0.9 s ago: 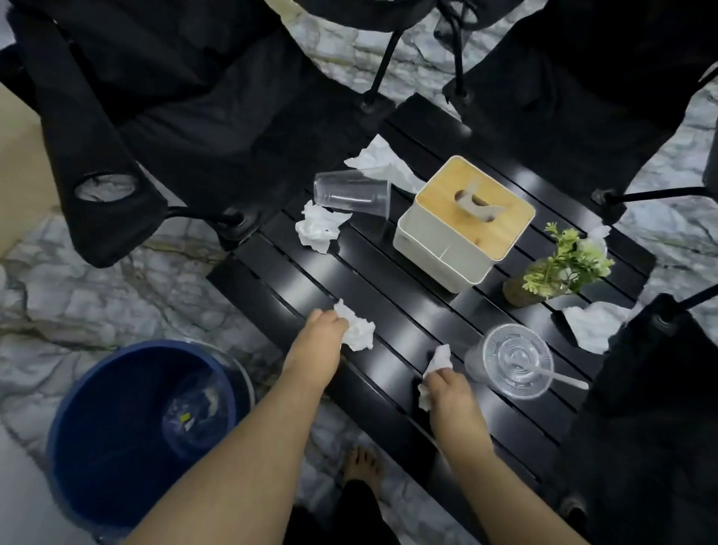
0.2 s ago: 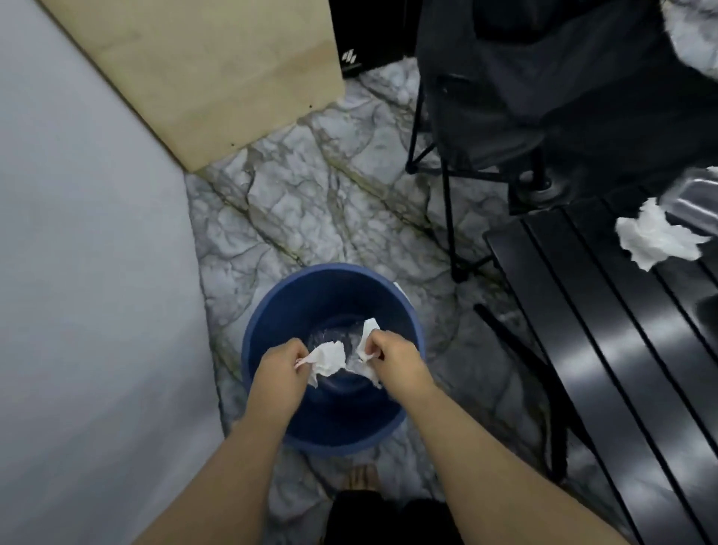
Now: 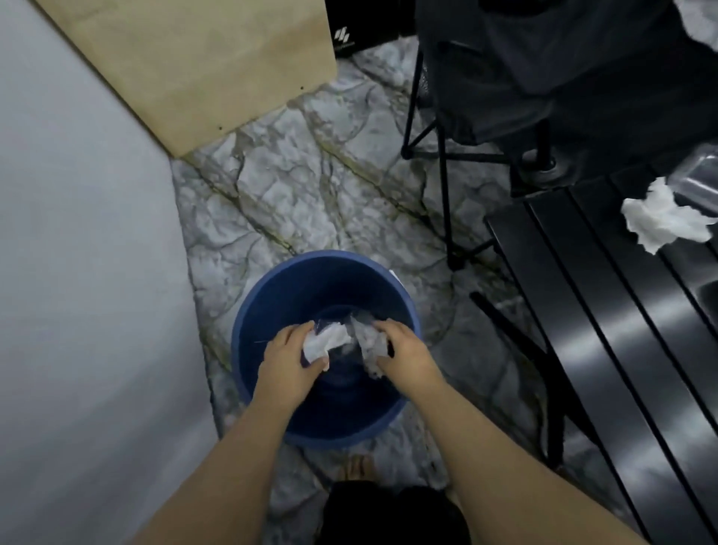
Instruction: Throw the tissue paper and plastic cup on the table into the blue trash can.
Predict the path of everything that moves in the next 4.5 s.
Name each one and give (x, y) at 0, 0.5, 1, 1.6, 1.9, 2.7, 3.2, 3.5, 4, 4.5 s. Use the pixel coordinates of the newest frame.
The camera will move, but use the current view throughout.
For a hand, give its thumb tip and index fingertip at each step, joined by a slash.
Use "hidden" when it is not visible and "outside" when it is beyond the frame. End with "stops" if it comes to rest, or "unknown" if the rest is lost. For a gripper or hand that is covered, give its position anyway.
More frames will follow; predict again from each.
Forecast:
lidded plastic cup with straw: outside outside outside outside outside (293, 358) (312, 352) hidden hidden hidden
crumpled white tissue: outside outside outside outside outside (360, 356) (359, 344) hidden hidden hidden
left hand: (326, 354)/(314, 321) (674, 348)/(669, 296) outside outside outside (321, 375)/(280, 313) (338, 347)/(302, 286) (540, 292)/(510, 215) outside (716, 210)/outside
right hand: (384, 355)/(379, 324) outside outside outside outside (365, 358)/(358, 338) (390, 352)/(405, 296) (605, 327)/(624, 246) outside outside

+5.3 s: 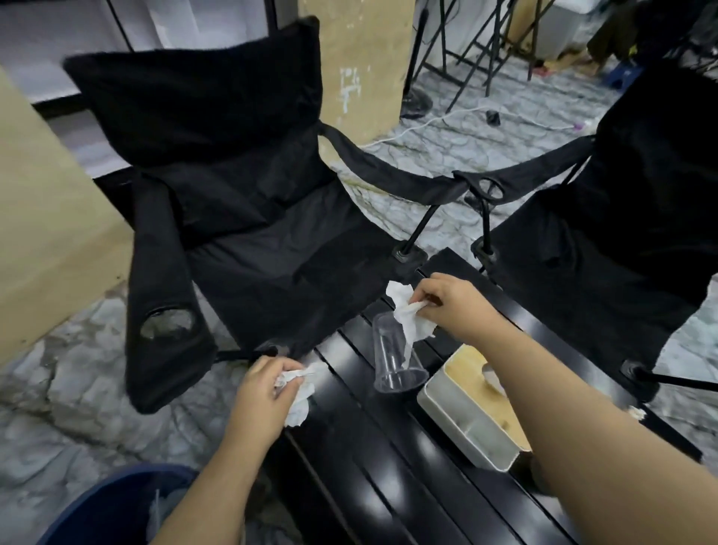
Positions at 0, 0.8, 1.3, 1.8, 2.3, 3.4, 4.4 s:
crumpled white tissue: (298, 392) outside hidden hidden hidden hidden hidden
crumpled white tissue: (409, 316) outside outside hidden hidden hidden hidden
crumpled white tissue: (634, 437) (634, 437) (634, 437) (634, 437) (634, 433) (470, 343) (314, 371)
clear plastic cup without lid: (397, 354) (397, 354) (397, 354) (397, 354) (397, 354) (402, 352) (227, 420)
left hand: (298, 377)/(307, 377) outside outside/(111, 508) (522, 461)/(521, 412) (570, 401)/(571, 374) (415, 382)/(384, 342) (194, 439)/(193, 405)
right hand: (424, 309)/(415, 308) outside outside/(201, 496) (631, 524)/(643, 470) (652, 455)/(644, 420) (474, 359)/(461, 352) (311, 397)/(300, 394)

